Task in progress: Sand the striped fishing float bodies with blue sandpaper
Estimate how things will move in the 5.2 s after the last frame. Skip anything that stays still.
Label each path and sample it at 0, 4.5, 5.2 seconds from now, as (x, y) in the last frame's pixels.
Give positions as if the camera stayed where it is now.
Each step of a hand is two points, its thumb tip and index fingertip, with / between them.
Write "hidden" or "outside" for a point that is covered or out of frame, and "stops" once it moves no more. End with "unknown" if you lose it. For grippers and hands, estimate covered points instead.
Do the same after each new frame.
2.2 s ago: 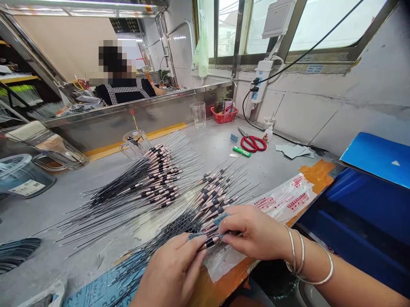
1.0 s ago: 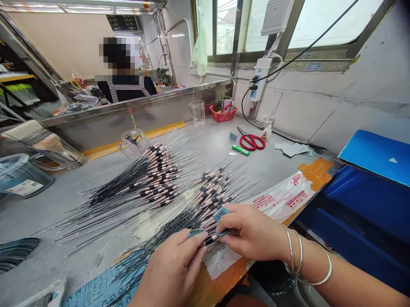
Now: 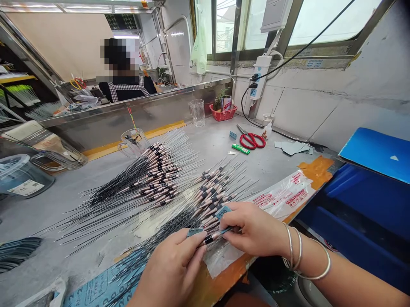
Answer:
striped fishing float: (210, 239) (235, 261) (244, 242)
small folded blue sandpaper: (224, 212) outside (128, 275)
small blue and dark sandpaper piece: (195, 232) outside outside
left hand: (199, 246)/(208, 237) outside outside/(101, 288)
right hand: (228, 233)/(227, 237) outside (136, 293)/(143, 291)

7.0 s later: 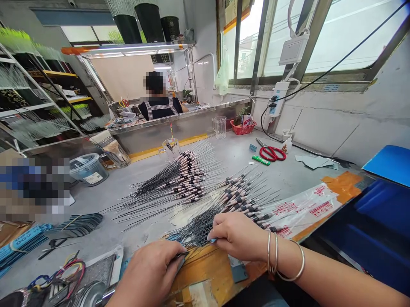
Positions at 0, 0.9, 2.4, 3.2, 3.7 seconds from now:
striped fishing float: (272, 229) (272, 227) (230, 234) (236, 233) (238, 231)
small folded blue sandpaper: (212, 240) (220, 239) (241, 233) (247, 230) (251, 229)
small blue and dark sandpaper piece: (183, 253) (202, 245) (220, 237) (224, 236) (227, 234)
left hand: (176, 256)/(185, 259) (198, 247)/(205, 252) (219, 239)/(226, 239) (224, 238)/(232, 237) (227, 238)/(235, 234)
right hand: (217, 241)/(212, 244) (224, 241)/(224, 242) (246, 236)/(236, 234) (250, 234)/(245, 234) (252, 231)/(249, 234)

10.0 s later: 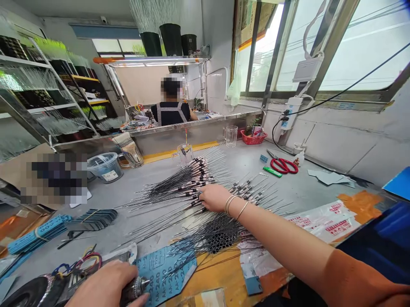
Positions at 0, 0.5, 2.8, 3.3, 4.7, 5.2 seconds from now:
small folded blue sandpaper: hidden (206, 212) (247, 270) (269, 263) (261, 223) (262, 222)
small blue and dark sandpaper piece: hidden hidden hidden (233, 227) (243, 225) (242, 227)
striped fishing float: (200, 200) (207, 212) (287, 242) (286, 241) (251, 240) (251, 241)
right hand: (203, 202)/(205, 203) (212, 218)/(200, 216) (250, 292)/(247, 278) (269, 279)/(262, 277) (266, 236)/(265, 240) (265, 234)/(264, 239)

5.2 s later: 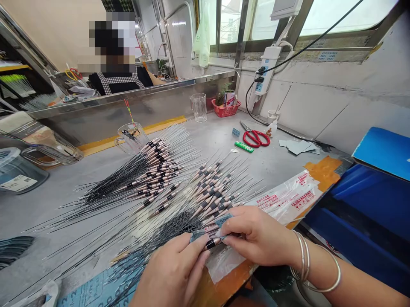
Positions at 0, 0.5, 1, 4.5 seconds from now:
small folded blue sandpaper: (224, 221) (225, 220) (224, 220) outside
striped fishing float: (212, 243) (212, 243) (212, 243) (231, 274)
right hand: (226, 237)/(226, 242) (229, 235)/(227, 240) (228, 238)/(226, 242) outside

